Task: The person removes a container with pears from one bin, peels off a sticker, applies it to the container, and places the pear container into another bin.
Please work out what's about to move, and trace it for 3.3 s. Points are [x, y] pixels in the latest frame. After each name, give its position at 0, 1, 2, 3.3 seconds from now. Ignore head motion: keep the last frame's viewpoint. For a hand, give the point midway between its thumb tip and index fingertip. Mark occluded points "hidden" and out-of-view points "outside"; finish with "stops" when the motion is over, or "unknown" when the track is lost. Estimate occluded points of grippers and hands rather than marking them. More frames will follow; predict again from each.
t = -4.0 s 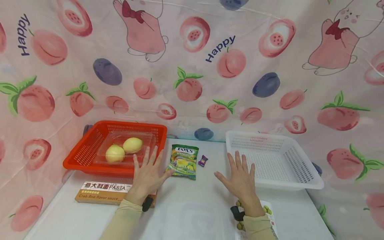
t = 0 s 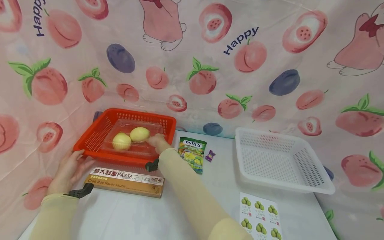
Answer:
clear plastic container with two pears: [133, 138] [128, 137] [133, 129] [198, 155]
right hand: [154, 137] [153, 136] [156, 130] [227, 159]

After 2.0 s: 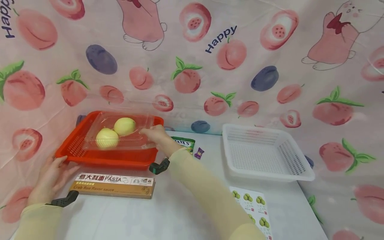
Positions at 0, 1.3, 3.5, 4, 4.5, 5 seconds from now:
clear plastic container with two pears: [119, 131] [186, 153] [187, 191] stops
right hand: [143, 131] [214, 154] [218, 190] [220, 189] [234, 184] [240, 189]

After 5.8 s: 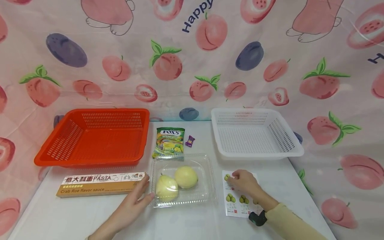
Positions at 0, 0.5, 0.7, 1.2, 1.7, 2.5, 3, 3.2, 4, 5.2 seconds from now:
pear label sticker: [228, 181] [228, 181] [228, 181] [228, 181] [229, 182] [231, 182] [228, 173] [219, 171] [187, 172] [182, 172]
left hand: [153, 183] [155, 183] [155, 183] [155, 184] [155, 184] [151, 181] [157, 178] [164, 176] [183, 170] [178, 171]
right hand: [232, 178] [229, 179] [230, 179] [229, 179] [231, 177] [234, 177] [231, 168] [222, 165] [192, 166] [188, 165]

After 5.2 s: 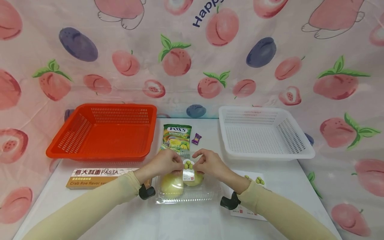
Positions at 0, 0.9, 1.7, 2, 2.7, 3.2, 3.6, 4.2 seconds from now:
left hand: [184, 168] [184, 169] [178, 168] [168, 164] [158, 170] [161, 174] [162, 175] [163, 178]
right hand: [194, 163] [194, 164] [202, 161] [218, 155] [299, 136] [310, 140] unknown

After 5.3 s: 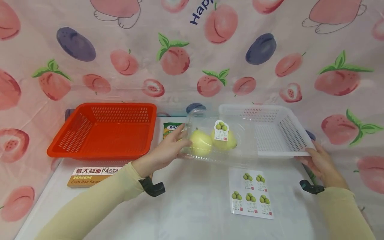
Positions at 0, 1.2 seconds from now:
clear plastic container with two pears: [217, 138] [259, 129]
pear label sticker: [221, 131] [263, 119]
left hand: [189, 132] [240, 119]

